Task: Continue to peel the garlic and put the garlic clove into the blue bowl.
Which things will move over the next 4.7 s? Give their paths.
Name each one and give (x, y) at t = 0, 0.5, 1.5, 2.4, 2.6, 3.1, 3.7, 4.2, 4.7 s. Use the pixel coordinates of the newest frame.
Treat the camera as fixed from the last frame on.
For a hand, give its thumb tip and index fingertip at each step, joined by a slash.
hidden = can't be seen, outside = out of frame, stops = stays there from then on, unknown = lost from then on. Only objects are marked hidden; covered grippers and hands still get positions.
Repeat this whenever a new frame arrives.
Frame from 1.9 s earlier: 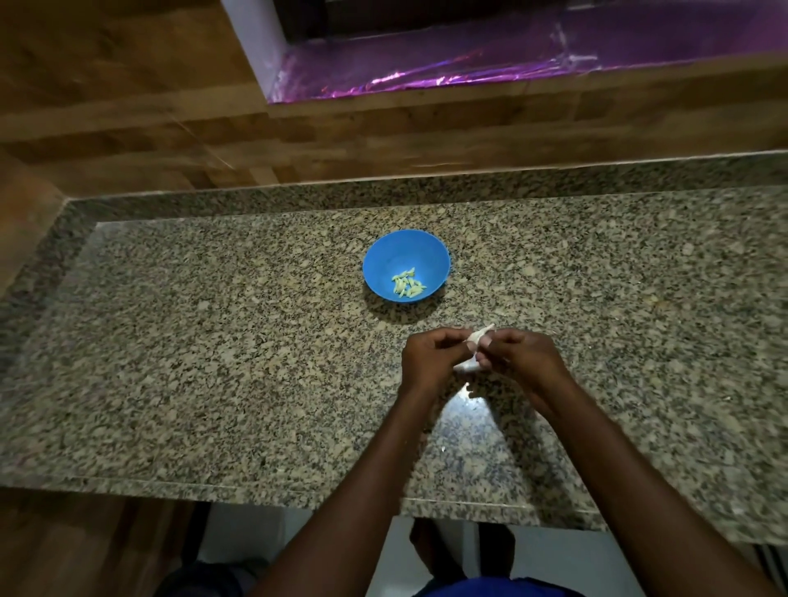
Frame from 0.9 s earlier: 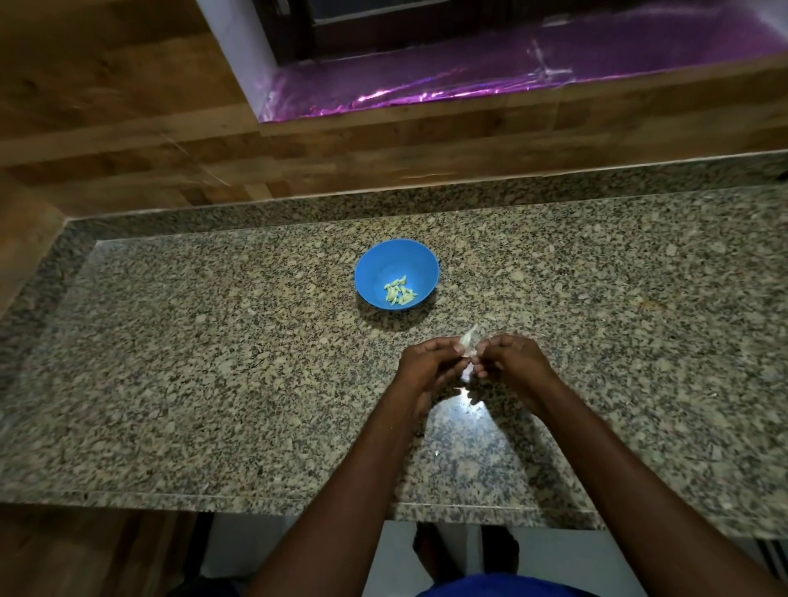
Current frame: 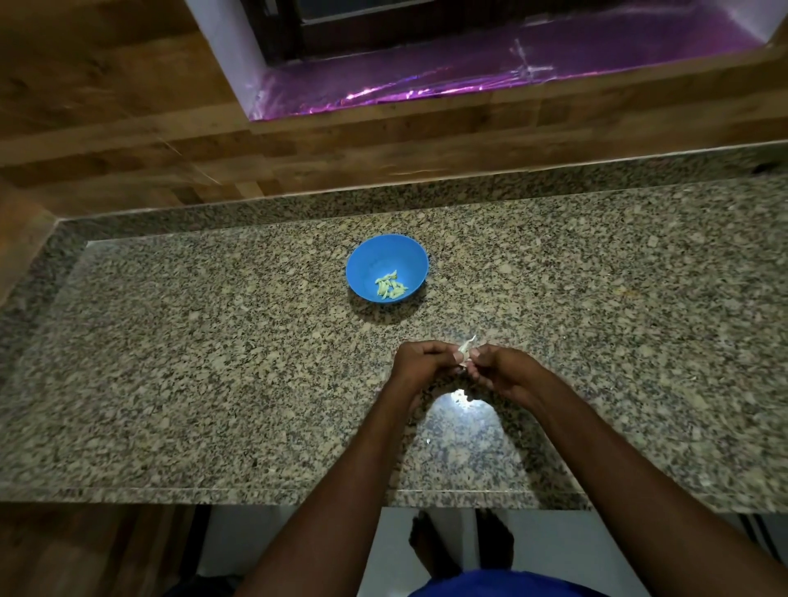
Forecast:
garlic bulb piece: (465, 351) (466, 364) (430, 348) stops
left hand: (462, 362)/(459, 356) (465, 372)/(462, 368) (449, 403)/(457, 391) (476, 386)/(476, 387) (473, 381)/(473, 383) (470, 351)/(472, 352) (480, 378)/(482, 368) (452, 378)/(457, 374) (440, 378)/(453, 376)
right hand: (472, 360)/(472, 362) (476, 375)/(480, 382) (494, 385)/(498, 387) (485, 384)/(486, 384) (475, 379)/(484, 387) (475, 359)/(485, 374) (504, 375)/(503, 372) (496, 363)/(497, 360) (475, 362)/(475, 361)

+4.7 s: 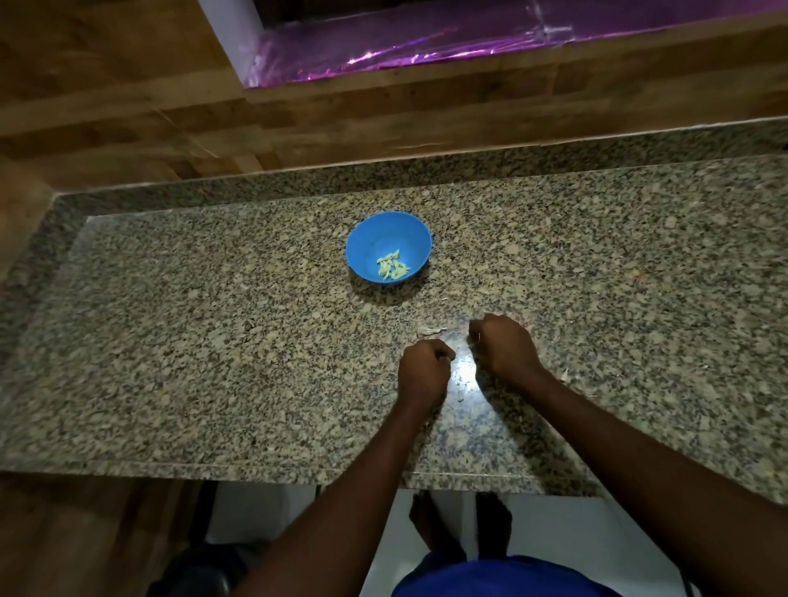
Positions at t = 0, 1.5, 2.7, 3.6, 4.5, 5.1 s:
garlic clove: (474, 336) (484, 343) (490, 340) (491, 340) (508, 356) (492, 355)
left hand: (441, 361)/(454, 359) (467, 369)/(463, 345) (492, 343)/(487, 344) (488, 339)/(482, 346) (483, 356)/(483, 353) (487, 361)/(486, 354)
right hand: (477, 346)/(478, 345) (483, 350)/(491, 347) (500, 341)/(501, 343) (497, 339)/(499, 350) (513, 366)/(508, 366) (503, 360)/(501, 361)

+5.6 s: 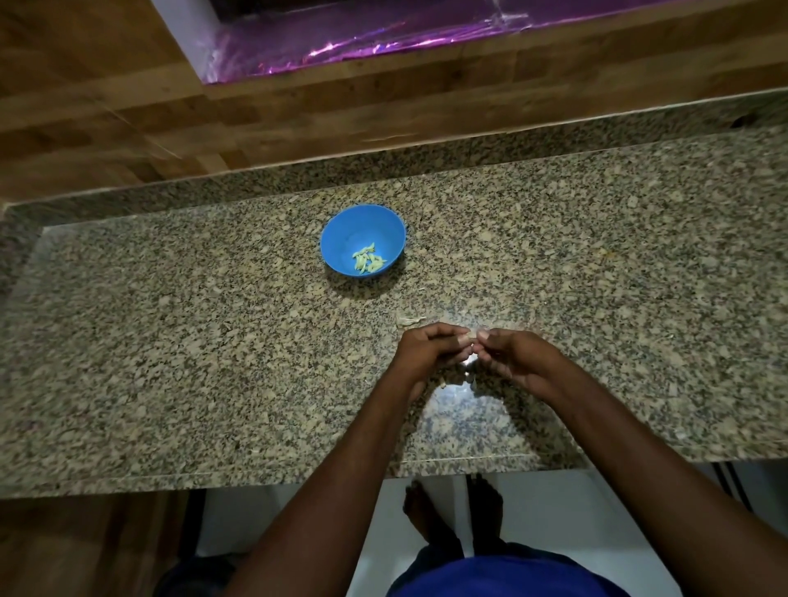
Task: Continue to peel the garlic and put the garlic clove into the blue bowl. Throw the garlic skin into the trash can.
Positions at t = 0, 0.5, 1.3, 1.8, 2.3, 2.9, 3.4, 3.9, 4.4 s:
garlic clove: (473, 338) (479, 337) (479, 323) hidden hidden hidden hidden hidden hidden
papery garlic skin: hidden hidden (469, 348) (469, 348) (469, 348) (468, 384) (406, 423) outside outside
left hand: (466, 344)/(467, 338) (451, 342)/(458, 340) (453, 338)/(452, 337) (457, 358)/(445, 331) (439, 389)/(429, 362) (456, 382)/(463, 382) (406, 425)/(404, 418) outside outside
right hand: (478, 339)/(475, 340) (479, 342)/(479, 341) (484, 325)/(483, 326) (505, 339)/(499, 337) (498, 378)/(491, 376) (474, 382)/(472, 388) (413, 421)/(415, 415) outside outside

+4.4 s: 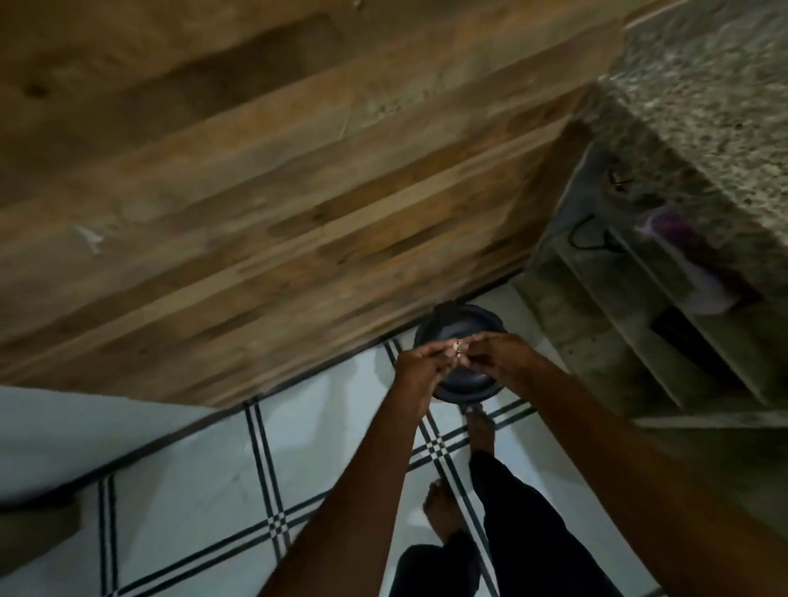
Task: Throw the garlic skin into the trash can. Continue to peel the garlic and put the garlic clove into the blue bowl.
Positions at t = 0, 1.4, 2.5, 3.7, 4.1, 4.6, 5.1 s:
left hand: (452, 362)/(455, 350) (500, 343)/(508, 340) outside outside outside outside outside
right hand: (462, 348)/(462, 349) (541, 341)/(540, 351) outside outside outside outside outside

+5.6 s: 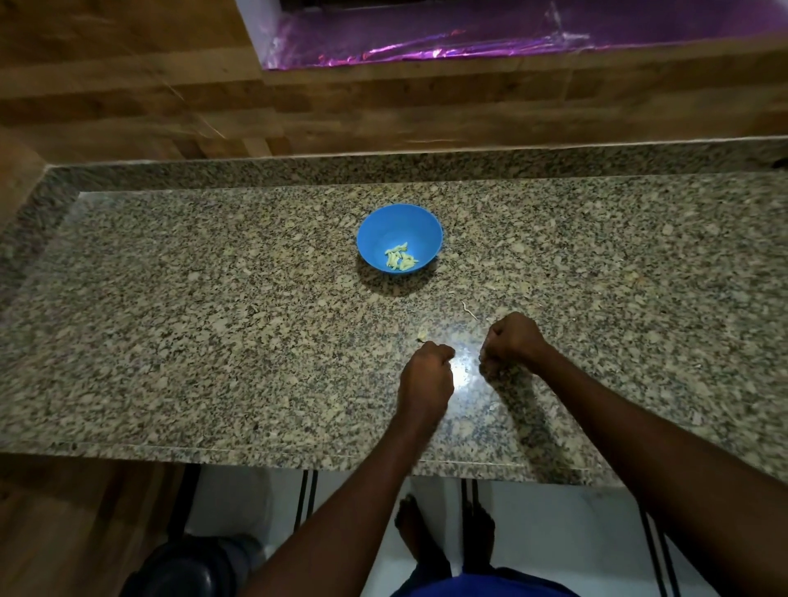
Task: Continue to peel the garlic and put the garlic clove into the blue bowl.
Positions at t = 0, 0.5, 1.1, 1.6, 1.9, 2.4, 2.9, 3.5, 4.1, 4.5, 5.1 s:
garlic clove: (485, 350) (481, 356) (477, 365) (485, 381) (476, 376) (474, 377) (481, 364) (489, 347) (485, 350) (487, 346) (494, 348)
left hand: (440, 364)/(450, 351) (437, 359)/(446, 347) (470, 368)/(469, 369) (474, 384)/(479, 383) (463, 378)/(473, 371) (467, 373)/(469, 369) (458, 369)/(464, 365) (484, 350)/(485, 345) (480, 352)/(479, 354) (482, 357)/(489, 343) (487, 349)/(487, 348)
right hand: (486, 359)/(491, 357) (474, 343)/(480, 341) (479, 373)/(484, 372) (493, 379)/(496, 381) (491, 383)/(492, 378) (499, 374)/(497, 377) (484, 366)/(491, 370) (496, 349)/(501, 363) (500, 352)/(502, 363) (502, 348)/(497, 360) (502, 352)/(503, 354)

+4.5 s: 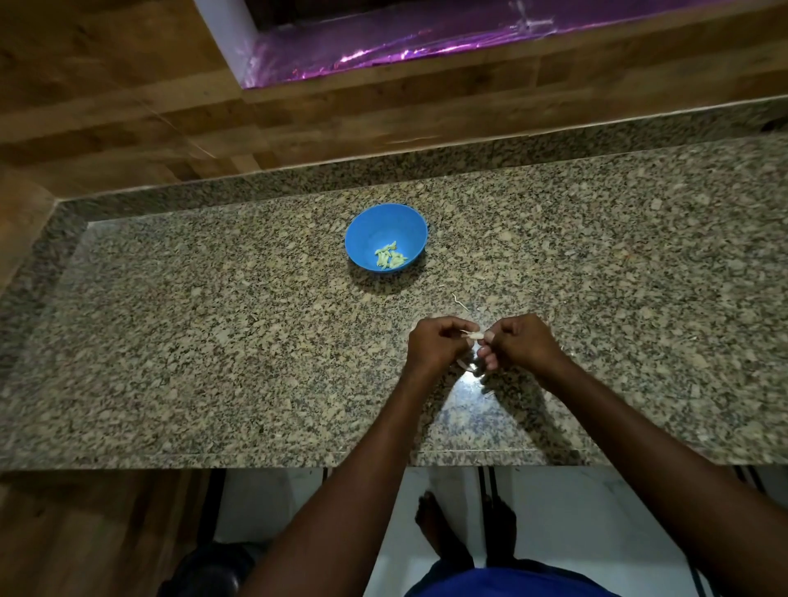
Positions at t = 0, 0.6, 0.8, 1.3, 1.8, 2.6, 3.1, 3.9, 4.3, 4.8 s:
garlic clove: (475, 335) (481, 336) (484, 333) (488, 344) (488, 334) (493, 338) (495, 337) (513, 326) (510, 320) (495, 302)
left hand: (471, 345)/(476, 331) (475, 337)/(475, 337) (474, 337)/(477, 335) (477, 338)/(479, 341) (478, 333)/(481, 334) (483, 336)/(488, 335) (490, 339)/(494, 338) (506, 333)/(508, 337) (508, 334)/(507, 335) (487, 337)/(490, 335)
right hand: (491, 336)/(486, 347) (490, 339)/(490, 341) (492, 341)/(489, 338) (503, 346)/(499, 348) (502, 345)/(496, 341) (509, 349)/(502, 344) (531, 327)/(522, 329) (526, 325)/(521, 335) (520, 315)/(519, 331) (504, 301)/(508, 308)

